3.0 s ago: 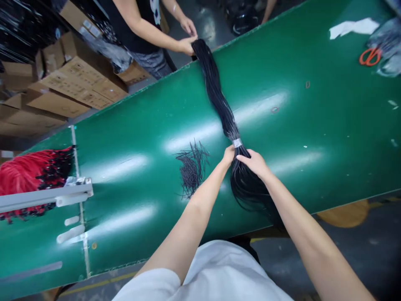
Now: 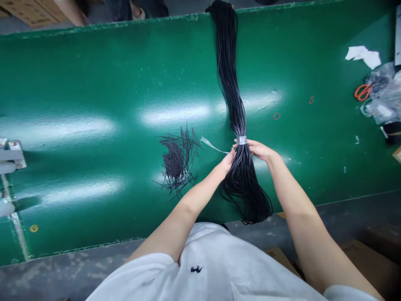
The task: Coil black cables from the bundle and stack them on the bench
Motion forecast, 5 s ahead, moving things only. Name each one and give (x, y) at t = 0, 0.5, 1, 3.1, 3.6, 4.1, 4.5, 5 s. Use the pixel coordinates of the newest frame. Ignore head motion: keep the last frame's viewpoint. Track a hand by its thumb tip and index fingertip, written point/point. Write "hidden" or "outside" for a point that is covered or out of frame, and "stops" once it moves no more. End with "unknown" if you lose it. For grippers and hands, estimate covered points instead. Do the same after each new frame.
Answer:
bundle of long black cables: (242, 140) (247, 140) (238, 143) (206, 148) (218, 149) (230, 144) (233, 144) (237, 142)
translucent plastic tie strip: (214, 147) (232, 146) (303, 144) (286, 122) stops
orange-handled scissors: (363, 92) (363, 92) (363, 92) (363, 92) (329, 127) (283, 175) (245, 168) (235, 165)
left hand: (236, 148)/(249, 149) (241, 148)/(259, 154) (240, 155)/(248, 157) (209, 153)/(203, 146) (223, 156)/(216, 146) (234, 151)/(225, 140) (234, 150)/(230, 139) (238, 150)/(236, 140)
right hand: (243, 151)/(234, 145) (250, 139)/(252, 143) (319, 145)/(320, 148) (339, 104)/(343, 97) unknown

